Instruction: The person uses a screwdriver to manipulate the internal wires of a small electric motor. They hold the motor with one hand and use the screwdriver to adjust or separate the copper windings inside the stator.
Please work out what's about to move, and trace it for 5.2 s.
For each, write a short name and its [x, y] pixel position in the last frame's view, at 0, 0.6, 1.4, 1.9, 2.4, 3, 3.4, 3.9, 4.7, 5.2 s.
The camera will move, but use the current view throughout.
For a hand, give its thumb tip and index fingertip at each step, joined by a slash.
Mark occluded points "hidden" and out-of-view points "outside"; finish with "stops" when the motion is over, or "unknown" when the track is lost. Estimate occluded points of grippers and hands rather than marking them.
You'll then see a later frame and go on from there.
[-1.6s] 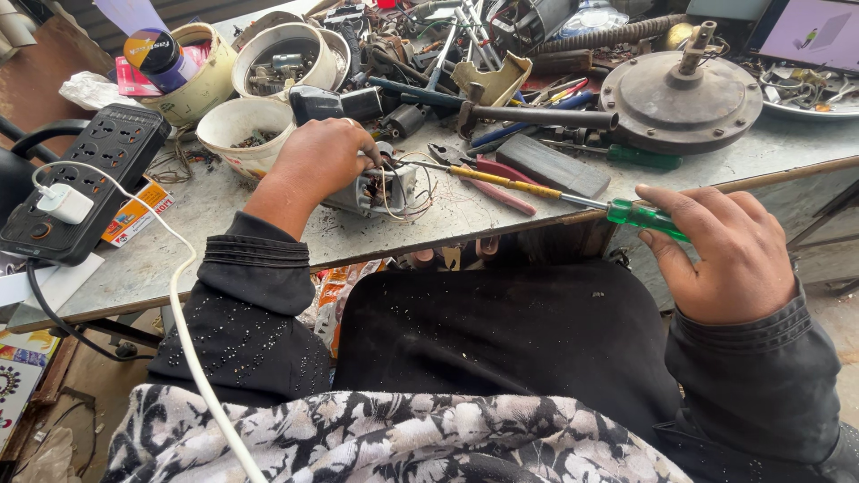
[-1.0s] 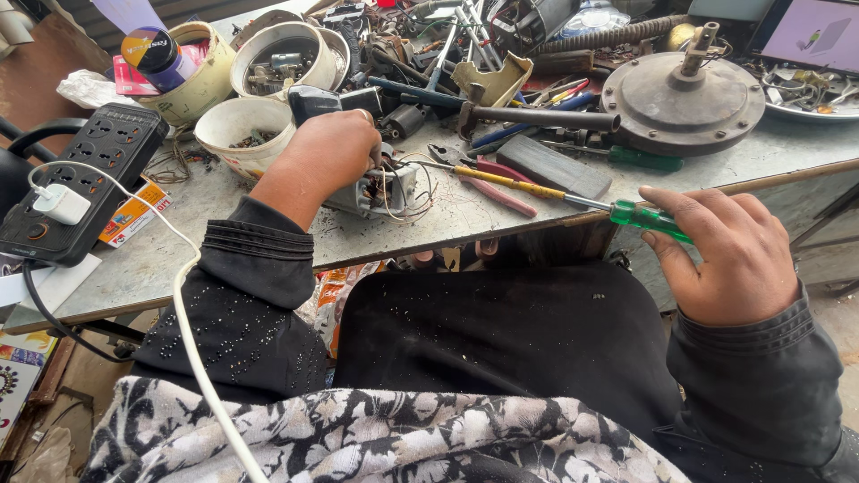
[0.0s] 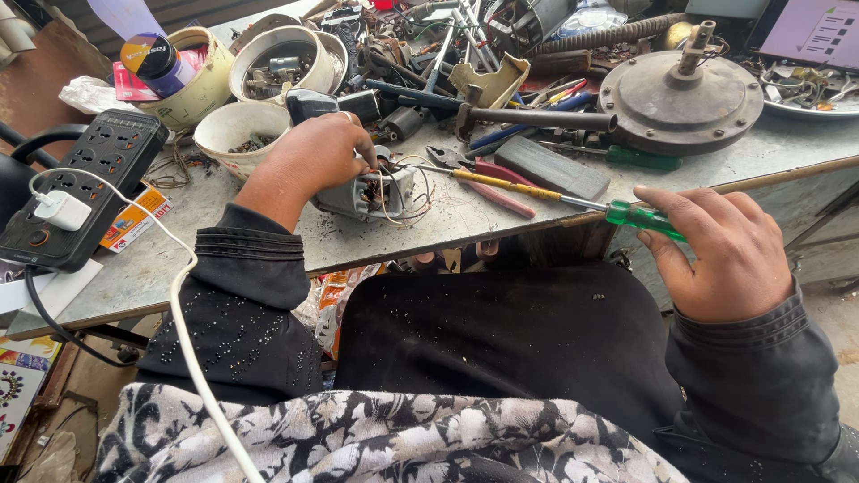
small grey electric motor: [366, 192] [365, 191] [352, 180] [352, 180] [352, 180] [356, 184] [350, 184] [352, 182] [358, 177] [361, 176]
long screwdriver with green handle and yellow shaft: [553, 196] [553, 196] [554, 199] [560, 197] [566, 188] [600, 145] [510, 201] [482, 257] [490, 258] [485, 253]
left hand: [359, 169]/[372, 167] [357, 170]/[373, 169] [337, 116]/[336, 108] [262, 114]/[267, 108] [333, 98]/[326, 100] [341, 136]/[340, 136] [322, 142]/[314, 148] [362, 171]/[319, 148] [370, 191]/[318, 155] [372, 190]/[316, 157]
right hand: [643, 235]/[643, 191] [644, 236]/[642, 192] [644, 238]/[642, 193] [644, 235]/[642, 189] [653, 223]/[656, 182] [619, 229]/[627, 198] [562, 282]/[561, 250] [551, 334]/[538, 285] [545, 339]/[537, 290] [540, 333]/[529, 288]

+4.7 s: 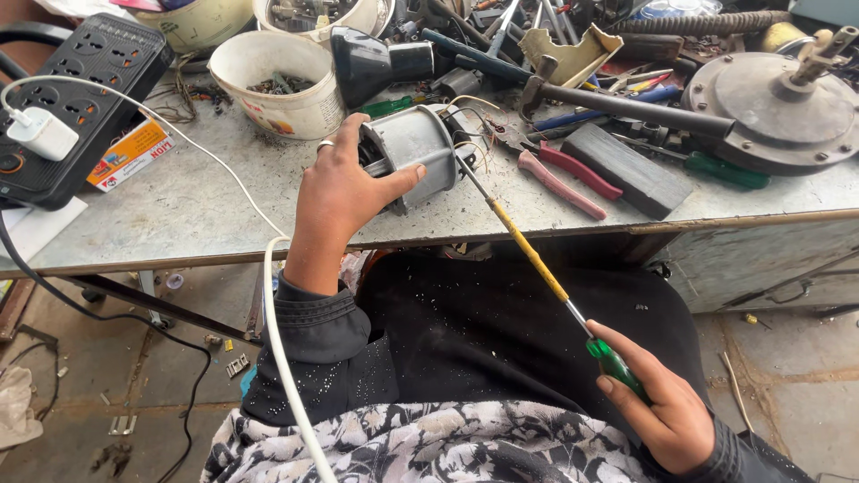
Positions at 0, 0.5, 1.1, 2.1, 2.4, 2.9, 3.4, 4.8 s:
small grey electric motor: [409, 156] [414, 156] [416, 154] [411, 181] [416, 192] [420, 178] [426, 177] [429, 181]
long screwdriver with green handle and yellow shaft: [548, 278] [548, 273] [542, 276] [755, 251] [582, 263] [564, 263] [566, 273] [599, 255]
left hand: [421, 175]/[356, 115] [424, 176]/[354, 119] [421, 183]/[358, 115] [401, 223]/[377, 136] [407, 239]/[366, 128] [391, 134]/[405, 105] [445, 113]/[425, 113] [419, 113]/[420, 114]
right hand: [605, 385]/[600, 326] [604, 381]/[597, 326] [592, 380]/[585, 318] [705, 374]/[705, 317] [616, 357]/[617, 303] [615, 363]/[606, 309] [629, 364]/[618, 316] [695, 327]/[670, 299]

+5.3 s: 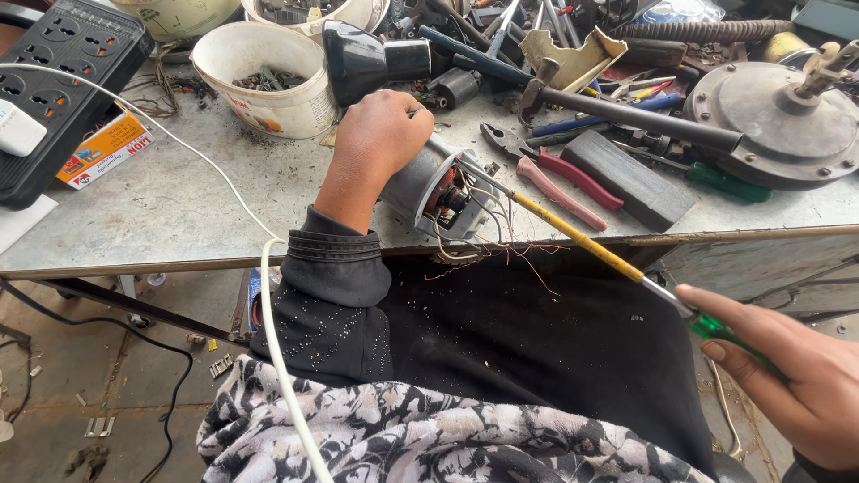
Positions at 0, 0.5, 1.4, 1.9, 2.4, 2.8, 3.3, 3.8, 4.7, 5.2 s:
small grey electric motor: [429, 186] [431, 184] [438, 176] [434, 175] [433, 176] [433, 171] [430, 168] [434, 170] [435, 169] [438, 178]
long screwdriver with green handle and yellow shaft: [611, 259] [600, 259] [601, 254] [595, 257] [584, 260] [610, 173] [566, 128] stops
hammer with dark metal handle: [619, 115] [619, 115] [619, 115] [619, 115] [619, 115] [619, 115] [619, 115] [601, 93] [639, 178] [707, 136]
left hand: [421, 116]/[421, 115] [416, 112]/[420, 113] [415, 104]/[417, 109] [419, 106]/[418, 108] [412, 100]/[415, 105] [428, 100]/[422, 101] [423, 95]/[416, 99] [420, 98]/[414, 99] [410, 74]/[401, 100] [415, 86]/[409, 104]
right hand: [705, 345]/[686, 294] [683, 359]/[659, 292] [672, 357]/[655, 278] [674, 320]/[635, 292] [649, 359]/[647, 291] [659, 298]/[668, 253] [641, 163]/[635, 142] [663, 109]/[642, 79] [641, 298]/[669, 227] [643, 272]/[685, 206]

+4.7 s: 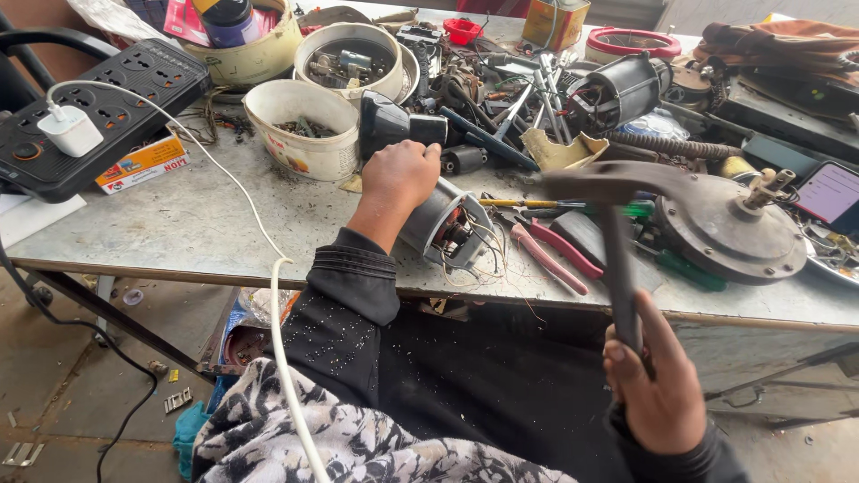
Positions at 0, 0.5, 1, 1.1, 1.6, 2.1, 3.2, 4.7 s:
long screwdriver with green handle and yellow shaft: [557, 204] [557, 204] [557, 204] [557, 204] [557, 204] [557, 204] [557, 204] [542, 216]
hammer with dark metal handle: [615, 248] [666, 220] [772, 235] [688, 223] [636, 222] [550, 252] [515, 244] [588, 179]
left hand: [434, 143]/[422, 163] [437, 153]/[429, 166] [440, 153]/[431, 170] [439, 152]/[431, 169] [435, 154]/[427, 172] [435, 151]/[424, 167] [425, 145]/[416, 161] [418, 150]/[414, 157]
right hand: [613, 353]/[638, 293] [616, 327]/[650, 275] [685, 332]/[723, 289] [648, 320]/[659, 281] [606, 321]/[623, 272] [560, 320]/[569, 265] [553, 323]/[558, 270] [634, 231]/[634, 210]

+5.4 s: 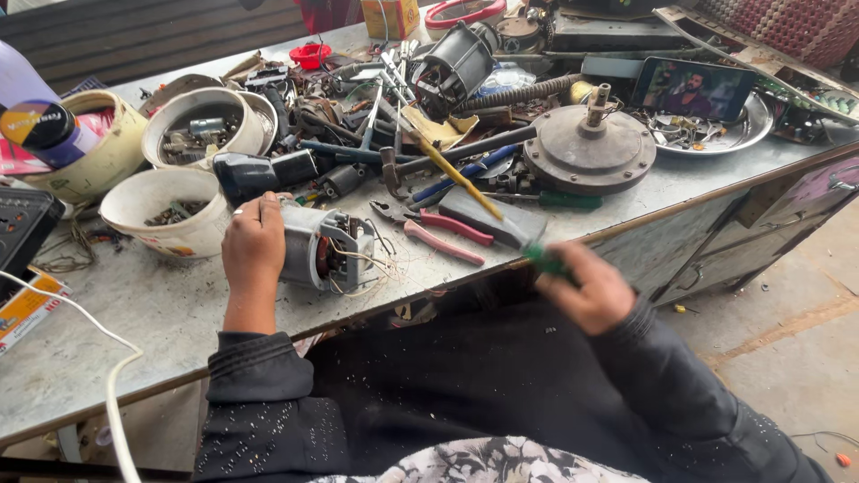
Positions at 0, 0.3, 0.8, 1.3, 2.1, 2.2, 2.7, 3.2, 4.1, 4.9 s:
long screwdriver with green handle and yellow shaft: [481, 199] [441, 269] [441, 299] [447, 299] [454, 293] [459, 292] [464, 287] [459, 294] [456, 285] [465, 278]
left hand: [269, 196]/[282, 199] [275, 193]/[276, 200] [292, 191]/[287, 203] [292, 194]/[289, 207] [297, 204]/[291, 203] [292, 204]/[289, 200] [291, 203]/[290, 200] [291, 204]/[292, 202] stops
right hand: [546, 282]/[546, 249] [515, 336]/[501, 300] [523, 341]/[493, 315] [527, 328]/[494, 317] [530, 313]/[498, 307] [533, 315]/[505, 306] [540, 323]/[516, 301] [539, 322]/[511, 313] [537, 309]/[507, 304] [563, 338]/[522, 282]

